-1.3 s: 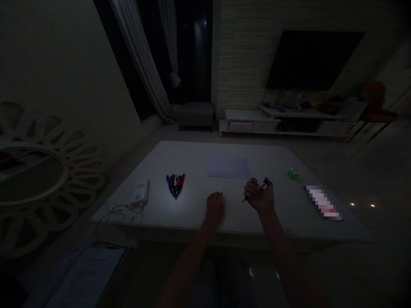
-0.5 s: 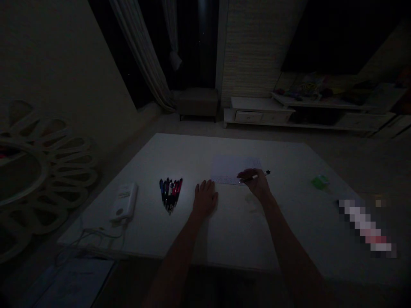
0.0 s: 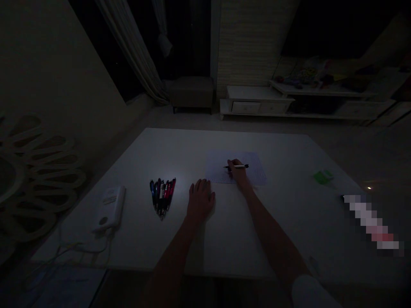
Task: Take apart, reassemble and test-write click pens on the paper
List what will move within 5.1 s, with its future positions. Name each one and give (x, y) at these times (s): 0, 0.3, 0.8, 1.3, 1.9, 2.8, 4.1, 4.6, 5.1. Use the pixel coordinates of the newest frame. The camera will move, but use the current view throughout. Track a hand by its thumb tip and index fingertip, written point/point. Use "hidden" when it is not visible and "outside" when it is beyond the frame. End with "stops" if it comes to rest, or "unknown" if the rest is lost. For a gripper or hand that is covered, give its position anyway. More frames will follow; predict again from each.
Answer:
black and white click pen: (237, 167) (240, 167) (239, 168) (239, 168) (249, 172) (278, 179) (285, 178) stops
white-barrel click pen: hidden hidden hidden hidden hidden hidden (159, 194) (234, 209) (228, 221)
left hand: (213, 193)/(211, 182) (213, 193)/(211, 182) (213, 193)/(211, 182) (213, 194)/(211, 182) (212, 193)/(210, 182) (198, 201)/(201, 194) (162, 206)/(163, 214) (222, 231)/(218, 221) (218, 226)/(223, 224)
right hand: (230, 160)/(229, 164) (232, 161)/(229, 167) (232, 167)/(229, 172) (232, 167)/(230, 172) (246, 170)/(249, 161) (284, 187)/(283, 186) (302, 215)/(296, 210) (231, 224)/(229, 228) (237, 221)/(238, 231)

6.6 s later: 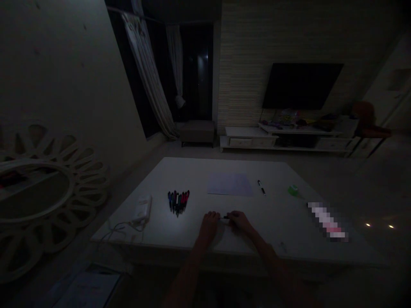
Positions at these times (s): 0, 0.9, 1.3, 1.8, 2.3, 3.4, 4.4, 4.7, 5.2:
white-barrel click pen: (222, 217) (222, 217) (222, 217) (222, 217) (220, 216) (212, 214) stops
thin pen ink refill: hidden hidden hidden hidden hidden (225, 215) (225, 215) (225, 216) (237, 216)
right hand: (227, 213)/(228, 219) (228, 214)/(228, 219) (227, 216)/(227, 218) (228, 217)/(229, 217) (225, 212)/(225, 220) (238, 211)/(238, 208) (234, 213)/(234, 213) (235, 213)/(234, 212) (243, 218)/(243, 218)

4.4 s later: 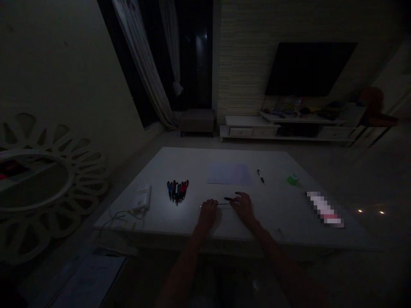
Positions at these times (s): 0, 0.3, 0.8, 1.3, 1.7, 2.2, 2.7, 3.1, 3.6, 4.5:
white-barrel click pen: (211, 204) (211, 204) (211, 203) (213, 204) (227, 206) (225, 209) (225, 209) (225, 209) (220, 207) (214, 203)
thin pen ink refill: (223, 204) (223, 205) (235, 205) (230, 204) (229, 203) (229, 203) (229, 203) (229, 203) (229, 203) (224, 204)
left hand: (213, 209)/(217, 206) (213, 209)/(218, 206) (214, 209)/(218, 207) (216, 209)/(220, 207) (232, 213)/(235, 211) (192, 210)/(195, 205) (183, 212)/(186, 207) (193, 209)/(194, 204) (219, 204)/(221, 203) (215, 207)/(218, 205)
right hand: (233, 202)/(232, 201) (233, 201)/(233, 200) (241, 207)/(241, 206) (241, 207)/(240, 203) (255, 214)/(253, 208) (261, 216)/(258, 208) (270, 214)/(273, 205) (270, 214)/(273, 205) (260, 212)/(259, 208) (229, 204)/(228, 204)

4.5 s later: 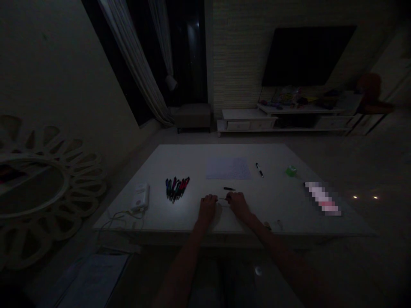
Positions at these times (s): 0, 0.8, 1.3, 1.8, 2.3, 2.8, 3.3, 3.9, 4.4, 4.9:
right hand: (228, 199)/(227, 199) (222, 201)/(220, 200) (221, 200)/(221, 199) (218, 198)/(219, 197) (232, 198)/(232, 195) (230, 194)/(228, 193) (228, 194)/(226, 194) (225, 197)/(223, 190) (233, 192)/(231, 191) (231, 195)/(229, 193)

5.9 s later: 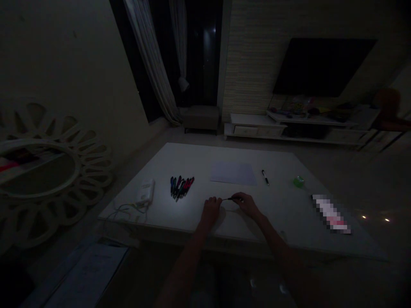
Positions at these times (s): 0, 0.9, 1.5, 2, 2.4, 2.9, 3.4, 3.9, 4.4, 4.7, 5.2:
white-barrel click pen: (218, 200) (221, 203) (222, 204) (222, 203) (222, 203) (223, 204) (223, 205) (224, 205) (227, 206) (231, 196) (244, 167)
left hand: (217, 206)/(220, 202) (221, 207)/(222, 206) (220, 208)/(222, 206) (220, 208)/(222, 206) (220, 208)/(222, 206) (221, 208)/(222, 207) (222, 209)/(223, 208) (223, 209)/(224, 207) (226, 211)/(227, 208) (216, 198)/(218, 192) (214, 184)/(216, 180)
right hand: (234, 200)/(232, 198) (226, 200)/(227, 204) (227, 201)/(229, 208) (228, 200)/(230, 208) (228, 200)/(230, 209) (228, 200)/(230, 209) (228, 202)/(231, 212) (227, 204)/(232, 211) (227, 208)/(231, 213) (235, 200)/(237, 205) (240, 170)/(242, 173)

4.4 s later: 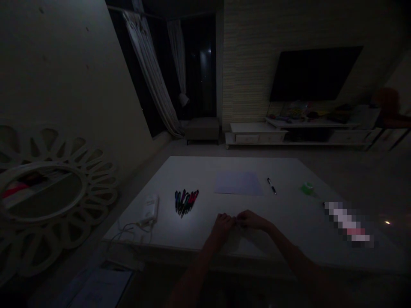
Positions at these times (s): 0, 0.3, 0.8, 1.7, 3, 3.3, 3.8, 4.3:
white-barrel click pen: (235, 219) (238, 208) (249, 177) (248, 175) (241, 177) (241, 178) stops
left hand: (235, 225)/(235, 222) (223, 212)/(224, 205) (220, 196)/(222, 191) (221, 196)/(222, 191) unknown
right hand: (235, 222)/(240, 227) (243, 213)/(246, 218) (245, 180)/(247, 183) (256, 168)/(252, 177) (241, 170)/(235, 177) (238, 172)/(235, 178) (234, 181)/(234, 184) (234, 182)/(234, 184)

